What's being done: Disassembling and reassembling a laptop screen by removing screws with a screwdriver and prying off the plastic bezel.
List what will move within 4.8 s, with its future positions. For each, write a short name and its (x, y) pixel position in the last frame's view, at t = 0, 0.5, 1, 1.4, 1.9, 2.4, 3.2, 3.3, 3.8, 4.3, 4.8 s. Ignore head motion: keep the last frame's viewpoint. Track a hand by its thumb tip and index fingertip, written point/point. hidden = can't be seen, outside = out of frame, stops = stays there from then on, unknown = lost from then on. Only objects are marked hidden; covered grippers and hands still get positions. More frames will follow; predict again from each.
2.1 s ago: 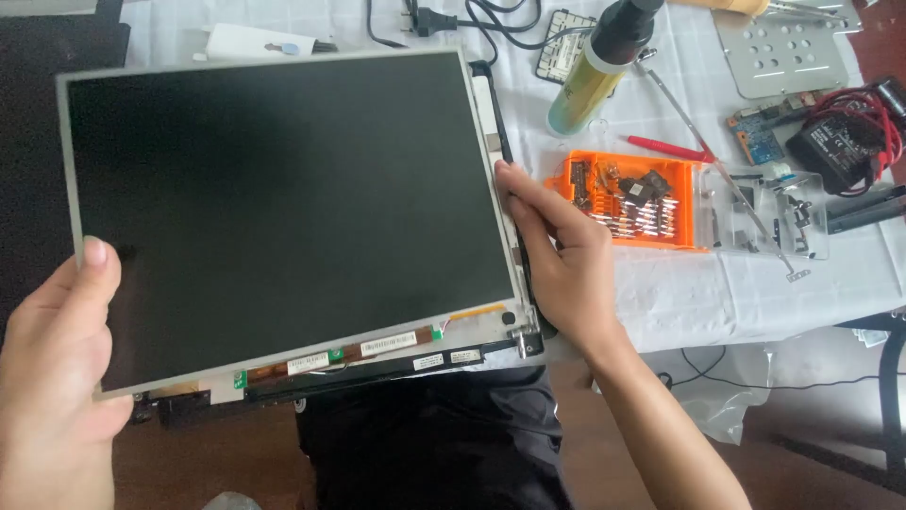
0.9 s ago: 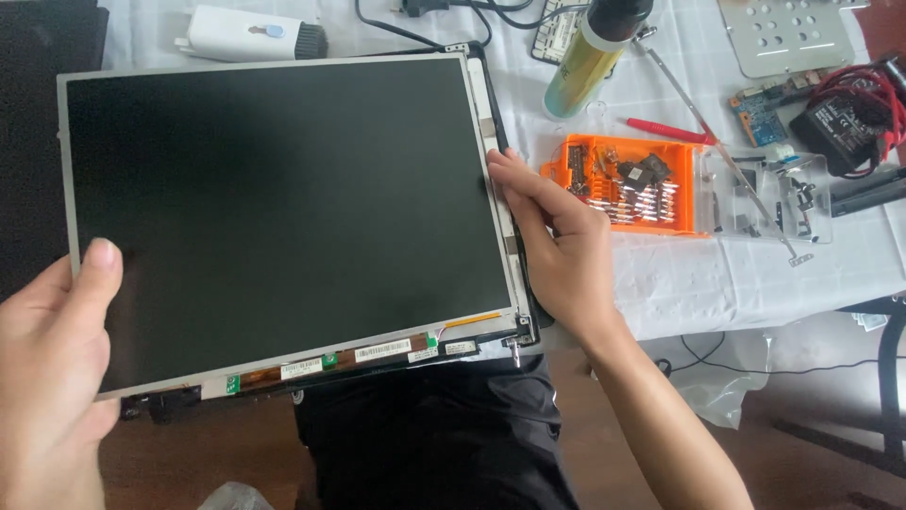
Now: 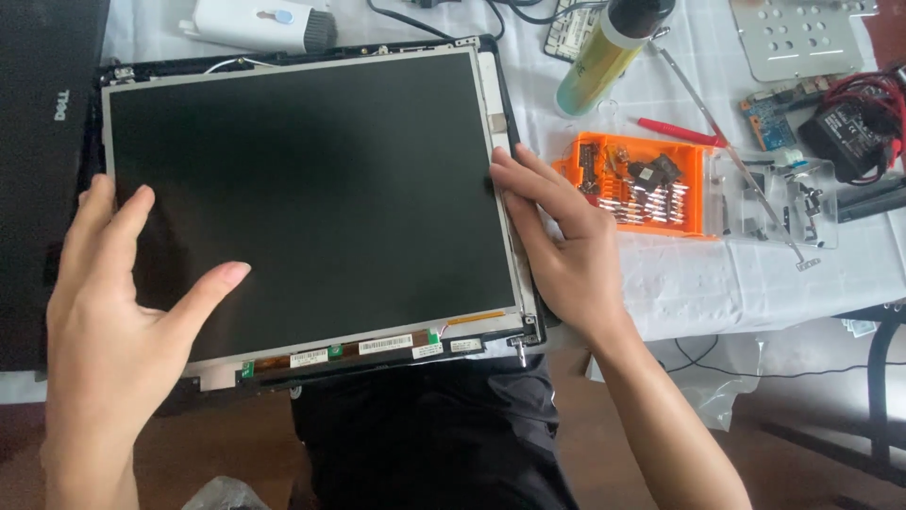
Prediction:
laptop LCD panel: (304, 213) (299, 210) (303, 206) (308, 175) (293, 184) (292, 188) (308, 170) (306, 173) (301, 173) (305, 159) (309, 173)
left hand: (233, 271)/(143, 191) (243, 268)/(169, 187) (332, 174)/(296, 64) (364, 170)/(318, 41) (120, 105)/(84, 70) (77, 130)/(54, 98) (159, 146)/(103, 111) (158, 151)/(102, 118) (265, 162)/(212, 87) (411, 222)/(401, 119) (408, 229)/(389, 124)
right hand: (513, 199)/(490, 171) (493, 185)/(486, 150) (477, 65)/(486, 23) (510, 34)/outside (480, 55)/(485, 23) (472, 43)/(474, 39) (480, 45)/(488, 31) (478, 46)/(485, 33) (470, 53)/(484, 13) (487, 52)/(488, 10) (485, 58)/(487, 11)

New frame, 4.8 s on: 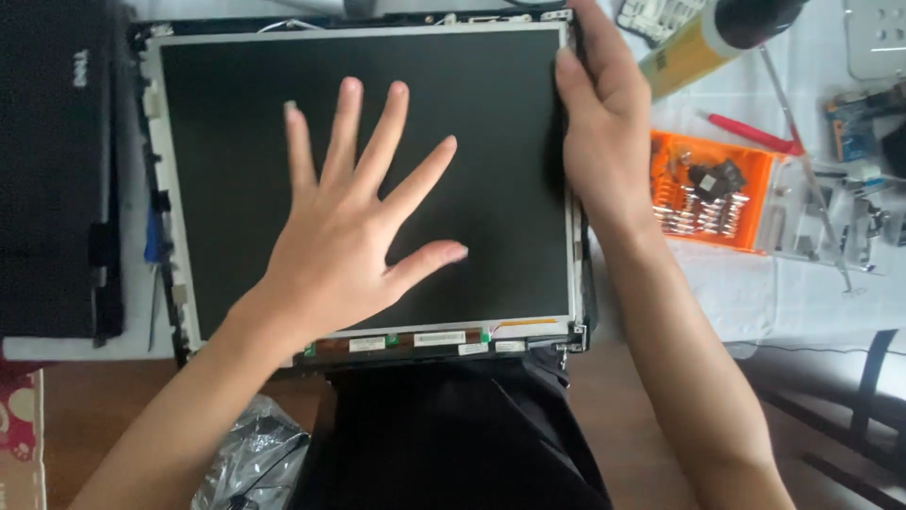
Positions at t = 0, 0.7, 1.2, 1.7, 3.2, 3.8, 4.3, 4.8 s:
laptop LCD panel: (368, 181) (384, 187) (359, 194) (348, 184) (363, 204) (355, 186) (368, 169) (377, 185)
left hand: (468, 250)/(458, 140) (344, 244)/(351, 125) (170, 180)/(112, 114) (187, 192)/(123, 115) (283, 131)/(258, 55) (554, 294)/(589, 224) (554, 293)/(593, 223) (570, 156)/(574, 81)
right hand: (565, 56)/outside (561, 56)/outside (549, 54)/outside (536, 43)/outside (534, 57)/outside (544, 53)/outside (564, 70)/(560, 11) (699, 161)/(701, 142)

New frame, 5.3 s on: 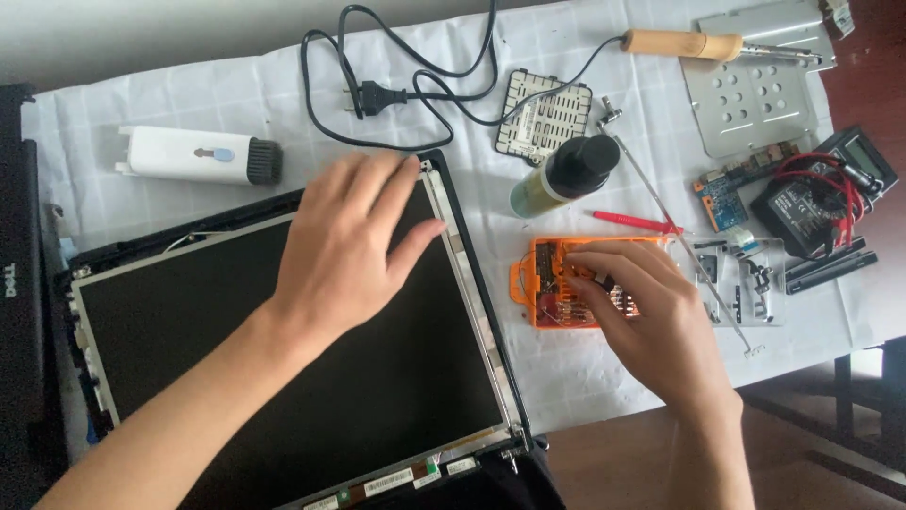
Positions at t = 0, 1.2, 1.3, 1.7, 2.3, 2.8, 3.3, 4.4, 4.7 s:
laptop LCD panel: (290, 357) (277, 337) (278, 333) (278, 344) (285, 379) (298, 371) (309, 364) (316, 357) (318, 357)
left hand: (446, 222)/(416, 164) (433, 228)/(402, 164) (433, 229)/(401, 165) (438, 224)/(403, 155) (441, 280)/(429, 230) (439, 279)/(436, 243) stops
right hand: (576, 284)/(571, 259) (456, 236)/(450, 181) (456, 236)/(450, 180) (456, 240)/(447, 186) (586, 283)/(582, 280) (589, 269)/(584, 259) (595, 275)/(580, 264) (590, 308)/(559, 315) (586, 320)/(558, 331)

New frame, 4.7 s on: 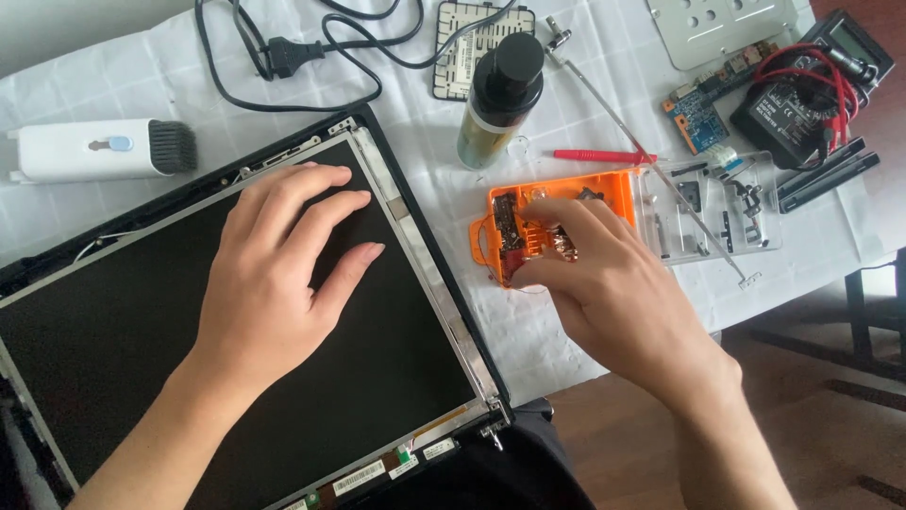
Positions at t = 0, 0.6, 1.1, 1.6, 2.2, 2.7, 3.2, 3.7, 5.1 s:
left hand: (373, 239)/(364, 199) (371, 239)/(362, 196) (373, 238)/(363, 198) (370, 239)/(360, 199) (370, 244)/(357, 202) (369, 245)/(356, 204) (368, 243)/(358, 203) (367, 247)/(355, 203) (342, 222)/(256, 153)
right hand: (549, 270)/(520, 287) (557, 238)/(527, 223) (545, 223)/(517, 213) (513, 229)/(518, 224) (522, 220)/(521, 224) (534, 213)/(526, 210) (510, 216)/(515, 218) (508, 216)/(515, 222) (331, 125)/(341, 127)

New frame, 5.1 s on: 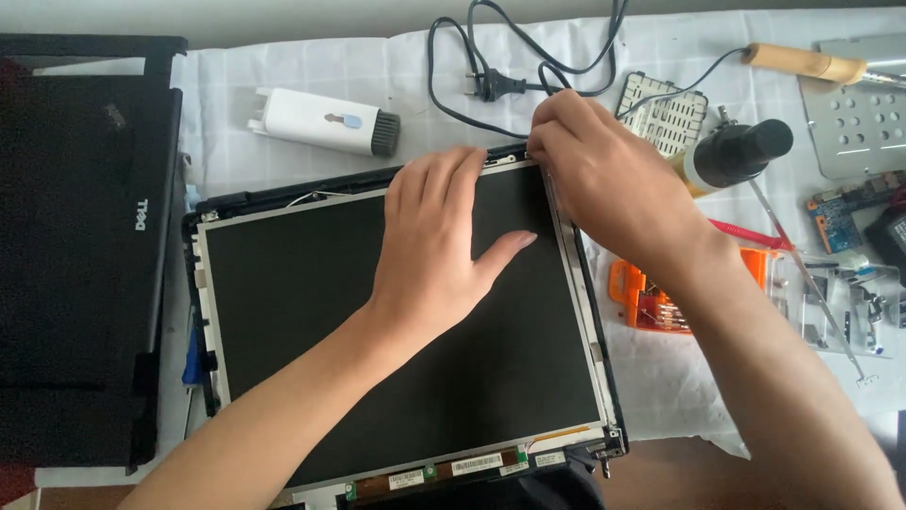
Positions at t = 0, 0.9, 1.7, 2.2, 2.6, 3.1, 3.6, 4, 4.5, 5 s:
blue-handled screwdriver: (191, 364) (191, 364) (200, 332) (135, 330) (445, 56) (483, 50) (506, 62) (592, 47) (543, 29) (614, 38)
left hand: (532, 230)/(486, 157) (529, 228)/(484, 156) (175, 371)/(183, 324) (139, 338)/(106, 294) (467, 112)/outside (495, 81)/outside (514, 94)/(486, 8) (578, 85)/(601, 4) (608, 36)/(576, 13) (633, 53)/(677, 20)
right hand: (544, 149)/(551, 153) (554, 158)/(547, 154) (527, 168)/(528, 146) (519, 180)/(533, 136) (514, 192)/(540, 137) (514, 195)/(537, 141) (515, 194)/(536, 141) (549, 154)/(531, 108) (530, 130)/(529, 131) (536, 134)/(542, 150)

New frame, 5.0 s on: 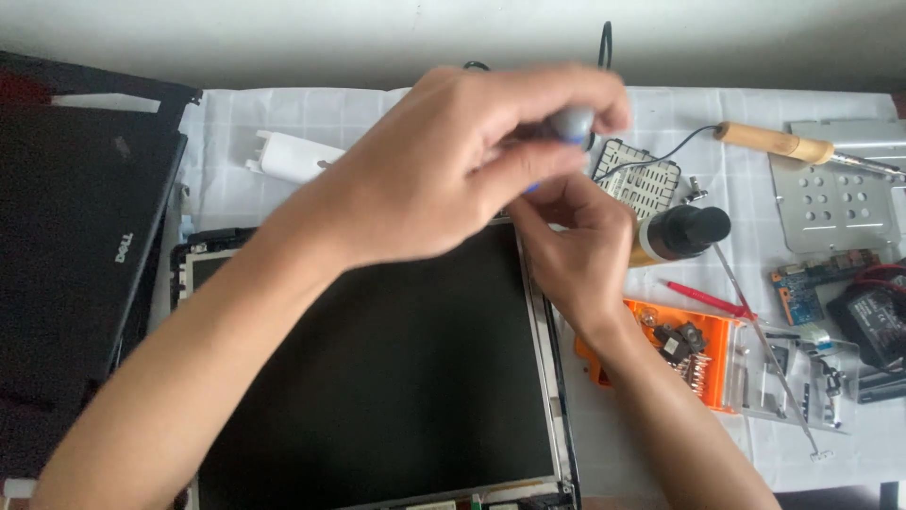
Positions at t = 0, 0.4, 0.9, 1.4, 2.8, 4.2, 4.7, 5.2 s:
blue-handled screwdriver: (566, 137) (588, 130) (599, 169) (506, 66) (473, 188) (514, 103) (460, 105) (461, 121)
left hand: (580, 154)/(616, 132) (613, 136)/(621, 115) (597, 180)/(669, 142) (518, 71)/(584, 51) (496, 189)/(506, 149) (546, 82)/(540, 64) (486, 69)/(463, 62) (488, 93)/(467, 84)
right hand: (515, 191)/(520, 207) (517, 198)/(534, 223) (522, 208)/(532, 218) (502, 224)/(523, 178) (535, 234)/(530, 201) stops

